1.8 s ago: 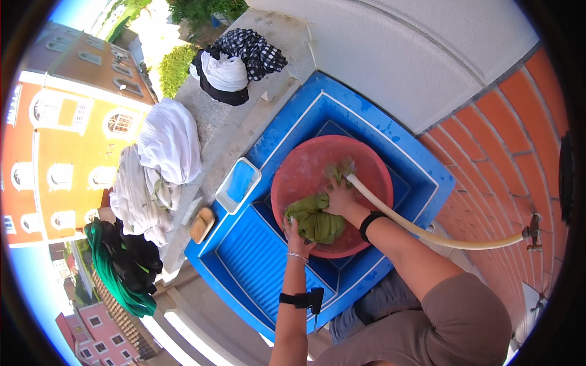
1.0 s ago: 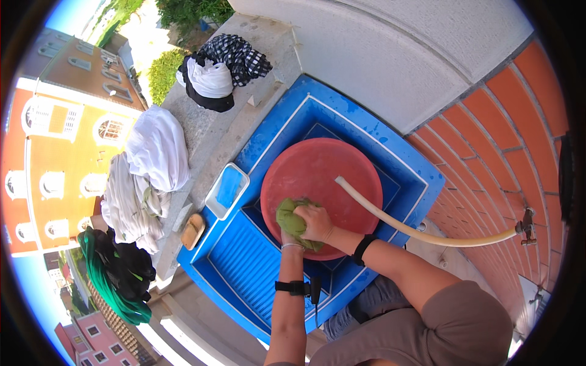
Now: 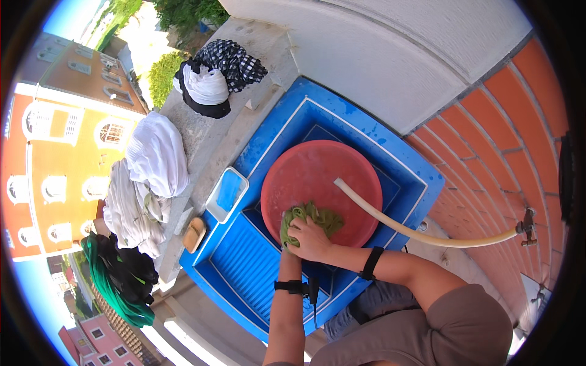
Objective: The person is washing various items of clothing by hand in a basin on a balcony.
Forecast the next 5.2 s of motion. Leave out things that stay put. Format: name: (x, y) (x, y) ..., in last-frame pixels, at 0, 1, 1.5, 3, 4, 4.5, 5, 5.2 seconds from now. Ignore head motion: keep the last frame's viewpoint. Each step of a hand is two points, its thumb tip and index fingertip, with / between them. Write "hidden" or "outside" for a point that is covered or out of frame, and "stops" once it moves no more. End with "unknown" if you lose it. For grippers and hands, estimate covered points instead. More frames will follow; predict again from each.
olive green garment: (307, 218) (306, 218) (295, 219) (305, 223) (299, 218) (308, 214) (321, 217) (318, 216)
left hand: (276, 220)/(294, 212) (282, 208)/(300, 206) (278, 213)/(296, 202) (288, 211)/(301, 202) (283, 206)/(300, 197) (289, 212)/(298, 205) (296, 216)/(303, 212) (291, 210)/(305, 206)
right hand: (291, 244)/(291, 232) (317, 209)/(317, 193) (293, 237)/(293, 228) (294, 223)/(299, 217) (298, 230)/(298, 215) (302, 198)/(308, 191) (315, 202)/(313, 181) (311, 210)/(308, 197)

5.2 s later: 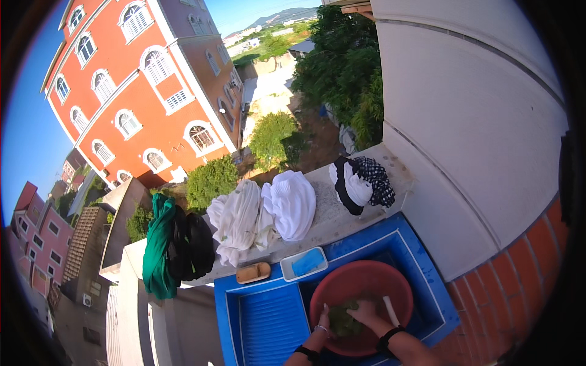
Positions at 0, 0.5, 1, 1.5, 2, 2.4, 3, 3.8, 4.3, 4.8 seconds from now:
olive green garment: (345, 319) (339, 315) (338, 317) (335, 315) (346, 317) (336, 317) (332, 315) (344, 307) (346, 309) (354, 317)
left hand: (325, 305)/(337, 309) (331, 303)/(345, 303) (320, 313)/(319, 313) (326, 299)/(343, 298) (327, 311)/(338, 308) (320, 314)/(322, 316) (327, 310)/(339, 307) (334, 323)/(334, 313) (325, 311)/(322, 305) (308, 294)/(316, 289)
right hand: (346, 311)/(349, 301) (338, 315)/(343, 305) (351, 313)/(352, 294) (336, 323)/(338, 310) (350, 303)/(354, 295) (347, 314)/(353, 297) (329, 327)/(336, 315) (356, 312)/(355, 293) (368, 299)/(368, 289) (373, 291)/(362, 287)

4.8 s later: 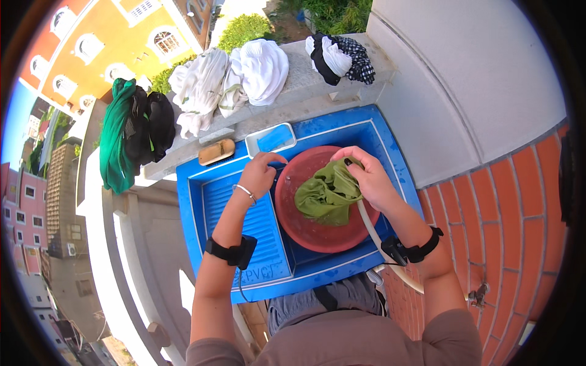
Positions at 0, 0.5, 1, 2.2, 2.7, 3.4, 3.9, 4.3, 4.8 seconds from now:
olive green garment: (328, 194) (346, 189) (321, 195) (310, 187) (307, 186) (285, 206) (271, 199) (283, 199) (306, 203)
left hand: (277, 170)/(285, 165) (317, 193)/(316, 183) (265, 183)/(278, 176) (299, 217)/(294, 183) (298, 175)/(296, 162) (288, 193)/(283, 186) (284, 184)/(291, 187) (296, 201)/(299, 204) (302, 191)/(308, 185)
right hand: (349, 166)/(338, 158) (370, 170)/(355, 161) (396, 158)/(383, 160) (315, 199)/(320, 191) (355, 188)/(359, 177) (327, 187)/(312, 183) (298, 213)/(301, 204) (292, 233)/(291, 229) (341, 186)/(334, 185)

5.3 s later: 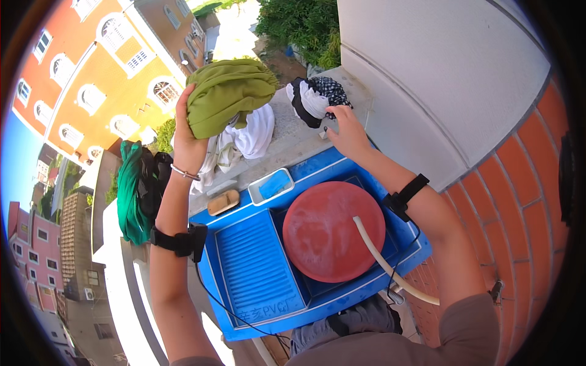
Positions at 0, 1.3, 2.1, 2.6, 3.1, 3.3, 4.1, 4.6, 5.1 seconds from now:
olive green garment: (229, 94) (240, 123) stops
white garment with black trim: (308, 101) (327, 232) (321, 237) (328, 239) (319, 231) stops
left hand: (214, 123)/(199, 88) (327, 258)/(322, 248) (308, 224)/(307, 220) (303, 232)/(301, 230) (290, 241)/(282, 235) (308, 253)/(307, 240) (273, 233)/(281, 224) (308, 222)/(309, 205) (331, 249)/(325, 239)
right hand: (324, 129)/(326, 109) (339, 230)/(342, 221) (339, 246)/(340, 241) (341, 225)/(342, 224) (361, 224)/(359, 213) (335, 231)/(341, 221) (367, 200)/(363, 196) (317, 231)/(318, 212) (330, 232)/(337, 220)

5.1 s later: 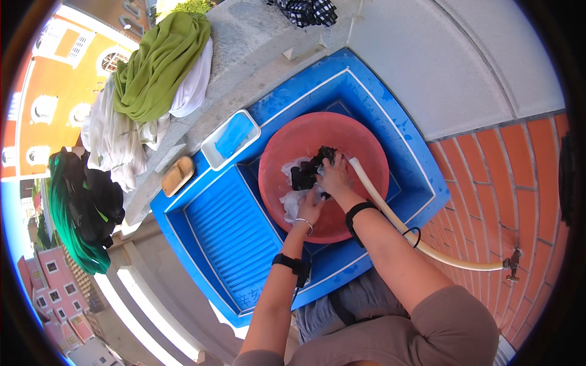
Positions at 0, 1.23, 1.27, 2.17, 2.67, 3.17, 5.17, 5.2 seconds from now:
white garment with black trim: (307, 178) (287, 176) (288, 175) (304, 170) (307, 167) (308, 173) stops
left hand: (323, 197)/(313, 184) (280, 180)/(278, 177) (282, 179)/(281, 178) (284, 183)/(296, 176) (282, 179)/(299, 188) (281, 185)/(297, 183) (283, 176)/(295, 186) (279, 175)/(295, 181)
right hand: (318, 175)/(324, 159) (319, 163)/(322, 152) (317, 169)/(323, 155) (295, 180)/(298, 180) (318, 180)/(324, 169) (285, 206)/(292, 204) (312, 179)/(317, 173) (305, 186)/(311, 179)

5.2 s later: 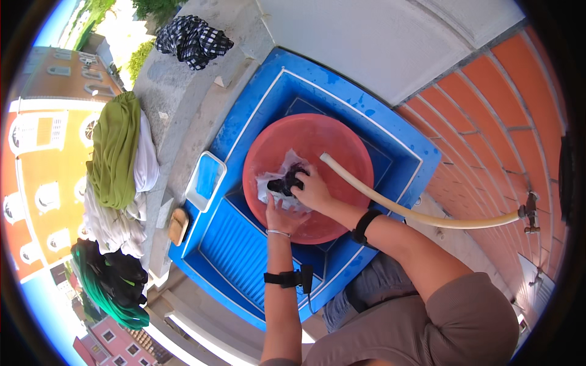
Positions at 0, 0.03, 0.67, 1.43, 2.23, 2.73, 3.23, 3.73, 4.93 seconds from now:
white garment with black trim: (284, 183) (282, 186) (283, 201) (281, 194) (286, 195) (281, 206) (276, 197) (273, 210) (273, 214)
left hand: (263, 195)/(280, 196) (258, 195)/(278, 193) (265, 217)/(265, 198) (262, 210)/(262, 203) (261, 197)/(279, 185) (263, 213)/(262, 210) (248, 200)/(265, 191) (263, 199)/(274, 190) (257, 206)/(268, 191)
right hand: (292, 186)/(296, 177) (285, 197)/(289, 187) (297, 191)/(300, 197) (293, 162)/(291, 150) (267, 226)/(270, 218) (282, 174)/(279, 150) (270, 214)/(272, 198) (267, 205)/(269, 197) (268, 214)/(271, 207)

